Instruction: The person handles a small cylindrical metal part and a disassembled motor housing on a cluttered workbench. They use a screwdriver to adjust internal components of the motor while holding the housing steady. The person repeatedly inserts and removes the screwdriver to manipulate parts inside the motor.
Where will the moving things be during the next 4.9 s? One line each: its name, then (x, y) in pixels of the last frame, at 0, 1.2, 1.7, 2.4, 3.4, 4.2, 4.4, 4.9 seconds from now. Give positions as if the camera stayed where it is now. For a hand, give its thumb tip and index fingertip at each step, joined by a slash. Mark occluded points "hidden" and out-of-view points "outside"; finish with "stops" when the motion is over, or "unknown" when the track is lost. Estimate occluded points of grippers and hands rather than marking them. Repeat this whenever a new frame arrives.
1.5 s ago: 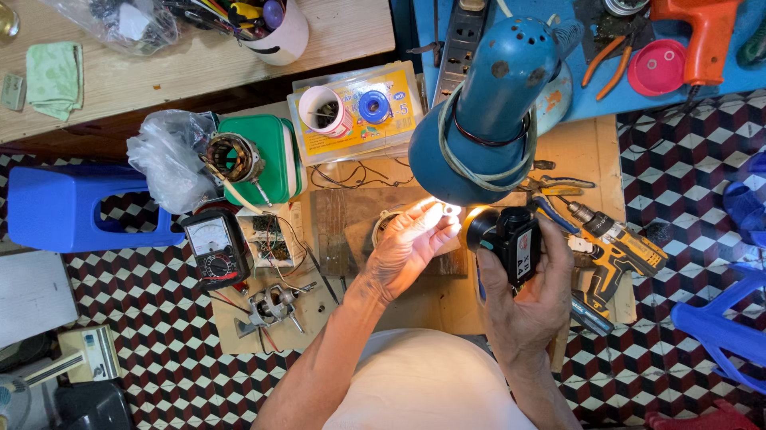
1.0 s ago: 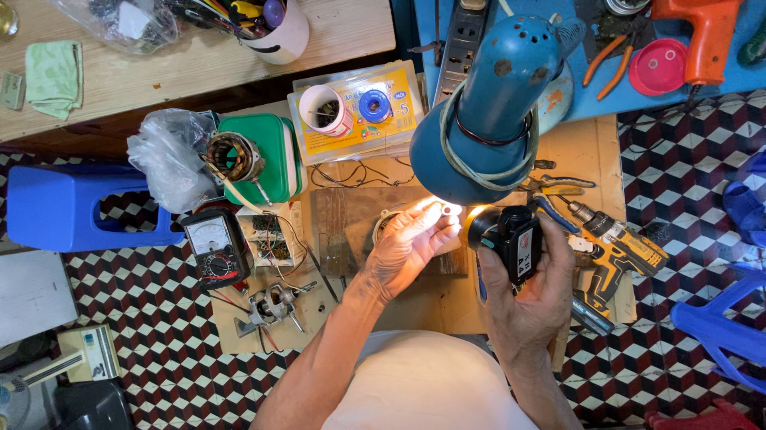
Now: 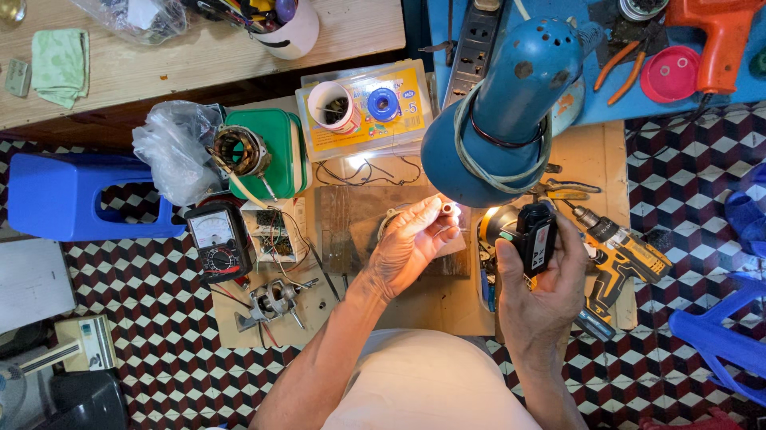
small cylindrical metal bushing: (448, 209) (396, 200) (395, 203) (396, 246) (399, 298) (410, 308) stops
black and yellow headlamp: (522, 235) hidden hidden (475, 158) stops
left hand: (431, 205)/(445, 204) (379, 200)/(398, 188) (378, 205)/(394, 190) (379, 245)/(399, 236) (382, 298)/(399, 281) (395, 302)/(411, 288) (397, 303)/(412, 292) (399, 306)/(415, 299)
right hand: (503, 249)/(550, 218) (460, 156)/(470, 136) (462, 155)/(470, 139) (475, 300)/(499, 276) (419, 327)/(435, 300) (414, 328)/(426, 308) (411, 328)/(419, 308) (410, 323)/(417, 308)

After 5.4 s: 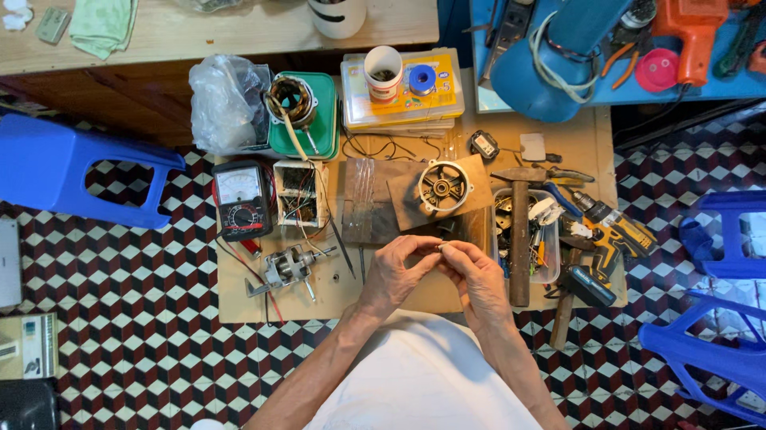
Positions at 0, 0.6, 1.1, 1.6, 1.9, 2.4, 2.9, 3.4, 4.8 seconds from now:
small cylindrical metal bushing: (440, 246) (435, 242) (437, 240) (441, 239) (444, 241) (441, 244) (437, 237) (371, 250) (422, 191)
left hand: (437, 257)/(436, 242) (434, 253)/(432, 238) (435, 248)/(431, 236) (440, 250)/(434, 237) (442, 251)/(437, 240) (440, 254)/(436, 241) (431, 246)/(426, 233) (373, 260)/(362, 251) (419, 198)/(415, 185)
right hand: (453, 250)/(446, 245) (446, 245)/(440, 242) (459, 241)/(443, 240) (460, 241)/(447, 239) (461, 239)/(447, 241) (456, 242)/(445, 242) (464, 242)/(449, 242) (419, 249)/(411, 244) (485, 259)/(480, 250)

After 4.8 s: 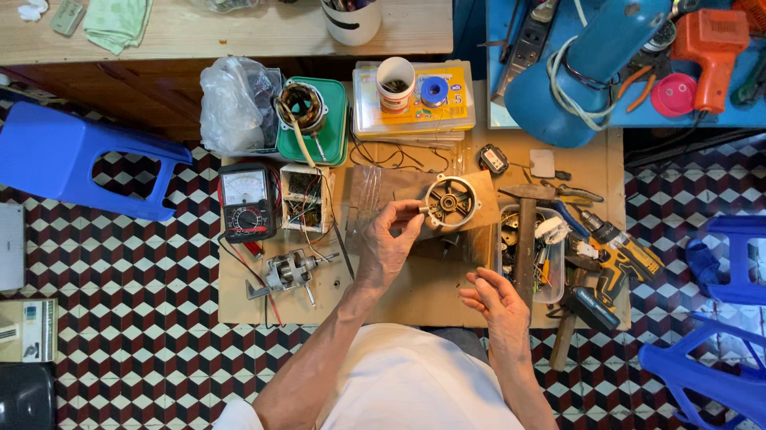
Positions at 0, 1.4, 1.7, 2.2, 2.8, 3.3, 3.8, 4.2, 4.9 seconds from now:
small cylindrical metal bushing: (424, 210) (384, 214) (385, 215) (378, 181) (408, 142) (484, 254) (490, 286) (495, 281) (484, 265)
left hand: (420, 217)/(417, 203) (383, 218)/(380, 210) (386, 218)/(383, 210) (382, 187)/(376, 180) (409, 148)/(406, 138) (478, 260)/(482, 245) (492, 293)/(491, 270) (472, 222)/(459, 161) (326, 113)/(256, 111)
right hand: (483, 280)/(479, 269) (503, 267)/(503, 260) (504, 278)/(504, 272) (503, 275)/(503, 270) (491, 266)/(489, 261) (503, 258)/(481, 253) (505, 291)/(495, 282) (507, 287)/(497, 278) (496, 266)/(487, 263)

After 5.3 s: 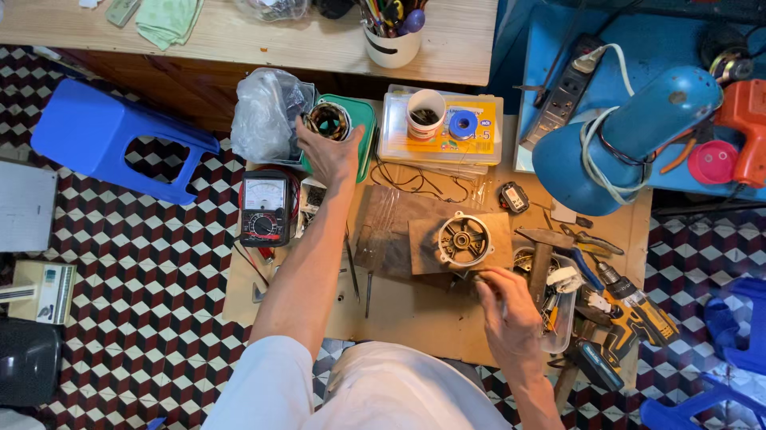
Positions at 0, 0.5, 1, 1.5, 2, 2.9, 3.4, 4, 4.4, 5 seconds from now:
round spoked motor end cap: (463, 240) (460, 232) (379, 220) (385, 226) stops
motor housing with copper windings and wires: (327, 122) (319, 120) (264, 192) (322, 213) (474, 194) (478, 195) (474, 193) (472, 195) (475, 201) (474, 233)
left hand: (364, 129)/(295, 117) (350, 120)/(287, 110) (222, 200)/(259, 192) (270, 215)/(326, 206) (448, 171)/(487, 184) (461, 169)/(493, 183) (459, 168)/(491, 180) (454, 170)/(494, 186) (463, 171)/(497, 190) (500, 255)/(471, 196)
right hand: (483, 290)/(488, 276) (448, 274)/(452, 260) (363, 247)/(366, 241) (395, 292)/(388, 287) (546, 312)/(538, 306) (553, 262)/(548, 255) (547, 258)/(542, 252) (545, 254)/(538, 248) (547, 252)/(539, 245) (533, 250)/(537, 238)

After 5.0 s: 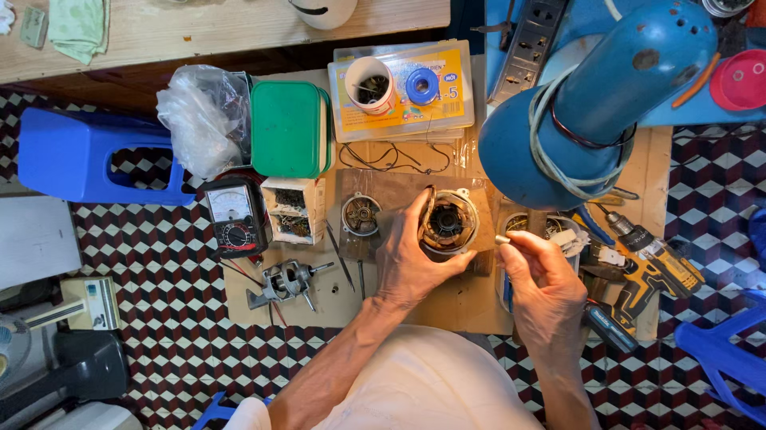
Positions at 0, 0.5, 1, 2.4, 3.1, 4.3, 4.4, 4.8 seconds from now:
small cylindrical metal bushing: (503, 239) (455, 236) (483, 259) (395, 329) hidden hidden hidden hidden
motor housing with copper windings and wires: (446, 222) (455, 229) (446, 237) (460, 237) stops
left hand: (471, 256)/(426, 191) (470, 261)/(429, 202) (449, 284)/(407, 220) (395, 337)/(396, 320) (357, 340)/(353, 323) (362, 298)/(357, 291) (363, 299)/(363, 295) (303, 300)/(312, 287)
right hand: (505, 251)/(510, 232) (458, 251)/(463, 232) (484, 270)/(494, 255) (468, 339)/(475, 328) (428, 298)/(427, 294) (424, 312)/(422, 307) (412, 313)/(411, 304) (332, 312)/(332, 294)

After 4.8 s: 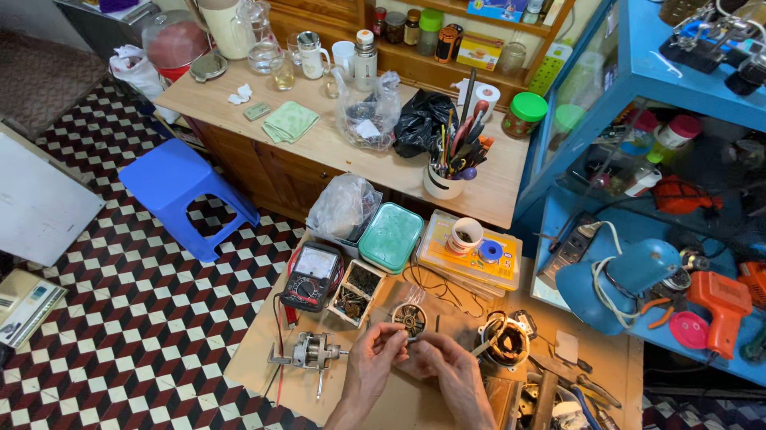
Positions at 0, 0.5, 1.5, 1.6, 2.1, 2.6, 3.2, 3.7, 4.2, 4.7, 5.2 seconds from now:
small cylindrical metal bushing: hidden hidden hidden hidden (442, 252) (491, 321) (545, 370) (549, 379) (556, 384) (555, 387) (548, 375)
long steel rod: hidden hidden (442, 131) (445, 130) (440, 252) (491, 321) (545, 370) (549, 379) (558, 385) (557, 388) (556, 380)
left hand: (400, 334)/(404, 330) (375, 266)/(376, 258) (356, 241)/(357, 245) (357, 238)/(361, 239) (417, 252)/(426, 253) (486, 326)/(486, 317) (556, 379)/(552, 371) (555, 384)/(552, 376) (553, 386)/(549, 382) (549, 388)/(544, 384) (532, 375)/(536, 374)
right hand: (427, 347)/(419, 341) (420, 256)/(419, 254) (444, 124)/(447, 128) (453, 126)/(455, 129) (482, 263)/(472, 261) (531, 333)/(516, 331) (576, 390)/(562, 387) (579, 400)/(564, 396) (600, 403)/(580, 398) (601, 403)/(583, 400) (611, 406)/(588, 393)

